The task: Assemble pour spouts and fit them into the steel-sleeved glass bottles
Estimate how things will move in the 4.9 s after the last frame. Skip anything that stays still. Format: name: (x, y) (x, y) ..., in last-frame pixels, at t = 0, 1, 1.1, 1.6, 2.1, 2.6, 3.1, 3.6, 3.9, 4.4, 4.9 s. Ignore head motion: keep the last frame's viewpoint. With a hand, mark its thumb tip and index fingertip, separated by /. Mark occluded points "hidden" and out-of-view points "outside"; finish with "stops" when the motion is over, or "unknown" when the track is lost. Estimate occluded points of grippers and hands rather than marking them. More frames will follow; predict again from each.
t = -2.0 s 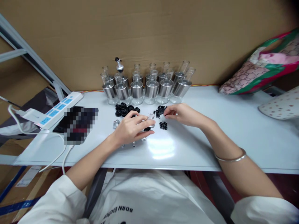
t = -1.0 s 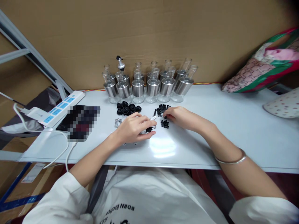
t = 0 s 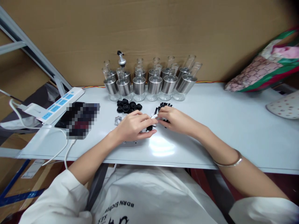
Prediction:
black rubber stopper: (149, 128) (149, 128) (149, 128) (149, 127) (147, 125) (148, 126) (150, 124) (150, 115) (149, 115) (149, 119) (146, 119)
small black spout tip: (158, 118) (157, 118) (157, 118) (160, 114) (168, 118) (167, 119) hidden hidden hidden hidden hidden
left hand: (156, 130)/(156, 124) (156, 130)/(156, 123) (156, 130)/(156, 123) (155, 129)/(155, 123) (153, 128)/(153, 122) (154, 128)/(154, 122) (156, 130)/(154, 120) (152, 121)/(149, 113) (151, 120)/(150, 114) (153, 123)/(151, 118) (150, 120)/(150, 120)
right hand: (158, 120)/(156, 121) (159, 125)/(157, 126) (159, 124)/(157, 126) (163, 113)/(160, 115) (171, 117)/(166, 119) (172, 117)/(167, 117) (158, 117)/(154, 114) (159, 117)/(159, 115) (158, 117)/(159, 117) (158, 120)/(158, 123) (155, 122)/(154, 120)

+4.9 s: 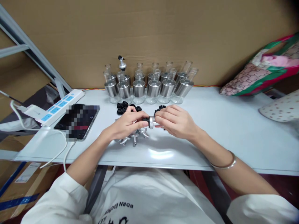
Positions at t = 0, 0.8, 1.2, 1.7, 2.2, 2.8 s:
silver pour spout: (152, 123) (157, 120) (155, 118) (155, 114) (159, 109) (149, 121)
black rubber stopper: (146, 121) (150, 120) (148, 118) (146, 113) (113, 106) (113, 107)
left hand: (150, 122)/(149, 122) (152, 120)/(150, 122) (150, 119)/(148, 120) (145, 117)/(145, 114) (114, 106)/(111, 112) (113, 108)/(110, 108)
right hand: (155, 125)/(154, 123) (159, 124)/(160, 122) (157, 119)/(161, 125) (159, 111)/(163, 127) (161, 109)/(157, 106) (155, 121)/(151, 122)

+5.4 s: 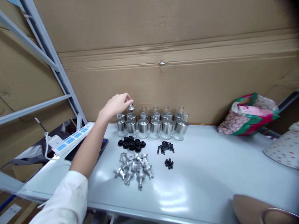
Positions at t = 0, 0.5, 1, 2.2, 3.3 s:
silver pour spout with black stopper: (131, 108) (132, 108) (128, 80) (163, 133) (79, 98)
steel-sleeved glass bottle: (132, 119) (133, 118) (135, 97) (164, 164) (134, 123)
black spout flip lid: hidden hidden (128, 71) (160, 124) (68, 93)
left hand: (132, 101)/(131, 102) (132, 103)/(129, 105) (124, 71)/(124, 80) (173, 127)/(173, 136) (73, 83)/(79, 94)

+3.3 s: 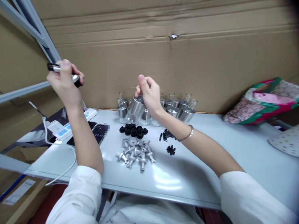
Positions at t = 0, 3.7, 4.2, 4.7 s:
silver pour spout with black stopper: (69, 75) (171, 163) (163, 153) (162, 154)
black spout flip lid: (53, 67) (174, 159) (164, 146) (164, 146)
left hand: (60, 55)/(71, 73) (173, 166)/(171, 163) (167, 154)/(165, 157) (174, 159)/(163, 156)

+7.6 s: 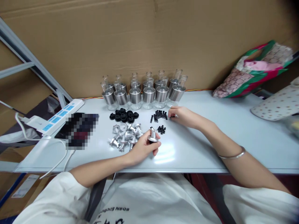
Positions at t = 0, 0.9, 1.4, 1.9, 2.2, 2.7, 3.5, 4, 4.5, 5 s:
black spout flip lid: (170, 116) (166, 119) (157, 118) (158, 119) hidden hidden hidden hidden hidden hidden
left hand: (162, 142)/(158, 139) (162, 141)/(158, 138) (162, 139)/(157, 137) (162, 139)/(158, 137) (163, 140)/(158, 138) (162, 140)/(155, 137) (157, 144)/(157, 137) (158, 132)/(160, 146) (162, 139)/(157, 141) (157, 133)/(157, 143)
right hand: (172, 117)/(170, 119) (170, 120)/(166, 121) (164, 120)/(157, 121) (163, 120)/(156, 120) (157, 124)/(155, 121) (157, 123)/(152, 117) (157, 128)/(150, 129) (157, 128)/(157, 132) (157, 127)/(167, 135) (157, 126)/(163, 134)

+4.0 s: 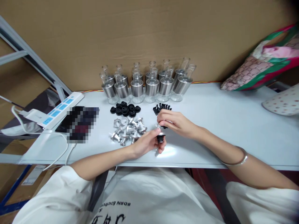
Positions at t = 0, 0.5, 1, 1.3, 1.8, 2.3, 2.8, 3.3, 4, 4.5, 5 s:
small black spout tip: hidden hidden hidden hidden (160, 122) (162, 117) (165, 114) (170, 117) (168, 120) (165, 120) (165, 121)
left hand: (161, 127)/(163, 141) (166, 134)/(160, 136) (160, 127)/(159, 138) (159, 127)/(158, 138) (159, 127)/(159, 139) (163, 130)/(159, 137) stops
right hand: (160, 123)/(160, 127) (160, 122)/(171, 129) (160, 121)/(167, 128) (160, 121)/(164, 127) (161, 122)/(162, 126) (162, 114)/(163, 119) (165, 116)/(166, 116) (171, 118)/(170, 118) (173, 122)/(168, 121) (172, 121)/(165, 121) (168, 119)/(165, 122)

